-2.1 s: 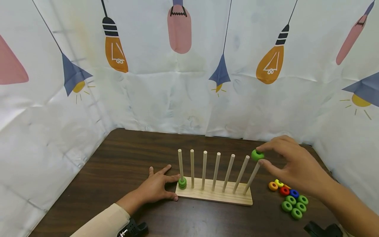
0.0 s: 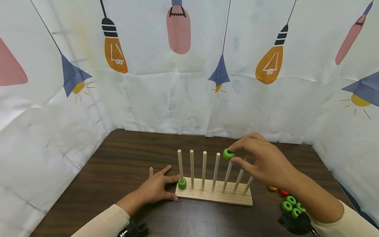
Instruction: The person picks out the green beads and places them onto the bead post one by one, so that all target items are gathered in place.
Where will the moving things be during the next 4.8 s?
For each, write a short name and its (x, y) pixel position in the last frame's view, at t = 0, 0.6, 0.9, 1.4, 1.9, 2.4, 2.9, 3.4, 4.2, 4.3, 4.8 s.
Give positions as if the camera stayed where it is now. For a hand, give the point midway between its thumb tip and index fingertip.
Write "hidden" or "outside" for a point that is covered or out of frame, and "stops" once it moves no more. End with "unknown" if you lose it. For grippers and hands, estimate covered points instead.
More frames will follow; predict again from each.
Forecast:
green wooden bead: (229, 154) (222, 152) (217, 152) (211, 151) (204, 150) (199, 151) (194, 149) (186, 148) (178, 149) (179, 149) (181, 170)
right hand: (227, 159) (220, 158) (214, 157) (207, 155) (201, 154) (195, 154) (189, 153) (181, 152) (173, 153) stops

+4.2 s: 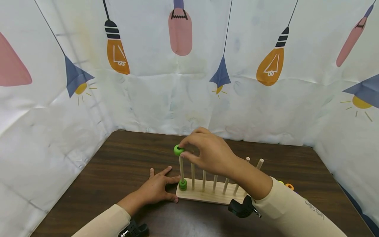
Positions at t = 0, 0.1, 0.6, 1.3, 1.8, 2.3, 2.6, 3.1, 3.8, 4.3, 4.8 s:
green wooden bead: (179, 150) (179, 150) (181, 171) (182, 180) stops
right hand: (174, 154) (175, 154) (176, 155) (196, 154) (217, 154) (240, 152) (257, 154) (277, 165) (283, 192) (283, 214) (280, 214)

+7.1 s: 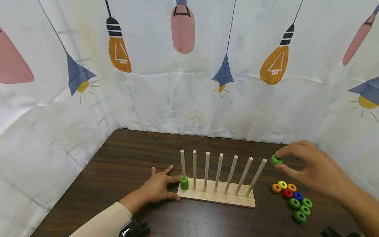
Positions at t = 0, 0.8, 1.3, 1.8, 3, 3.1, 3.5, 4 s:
green wooden bead: (277, 160) (267, 157) (258, 157) (249, 156) (234, 154) (231, 155) (227, 153) (221, 151)
right hand: (273, 166) (261, 163) (253, 162) (245, 161) (228, 160) (226, 160) (221, 158) (215, 158)

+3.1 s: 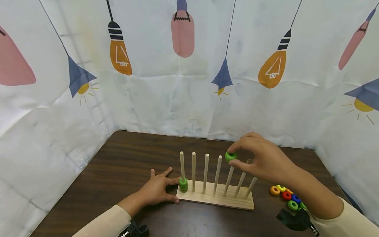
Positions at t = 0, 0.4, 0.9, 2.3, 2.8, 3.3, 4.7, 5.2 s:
green wooden bead: (230, 157) (226, 155) (220, 153) (200, 151) (192, 152) (183, 151) (183, 177) (183, 177)
right hand: (225, 162) (220, 160) (214, 160) (195, 157) (187, 157) (178, 157) (214, 154) (238, 151)

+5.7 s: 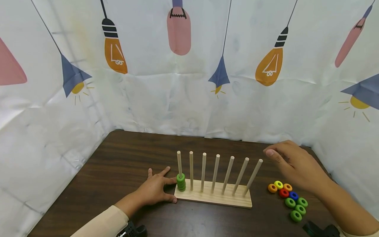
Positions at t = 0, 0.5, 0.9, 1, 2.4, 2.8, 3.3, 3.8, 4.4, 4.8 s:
green wooden bead: (296, 216) (296, 216) (296, 216) (296, 216) (295, 215) (294, 210) (290, 191) (286, 176) (278, 168) (274, 164)
right hand: (262, 153) (280, 174) (287, 193) (289, 199) (291, 223) (290, 217) (286, 198) (282, 184) (274, 176) (270, 171)

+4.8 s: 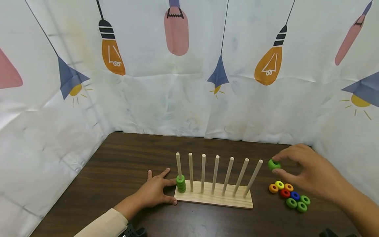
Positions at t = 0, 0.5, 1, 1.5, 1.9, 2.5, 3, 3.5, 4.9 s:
green wooden bead: (274, 165) (268, 159) (259, 158) (251, 157) (245, 157) (238, 155) (228, 155) (220, 155) (199, 151)
right hand: (271, 172) (265, 166) (255, 164) (246, 163) (240, 163) (235, 161) (224, 161) (216, 161) (194, 158)

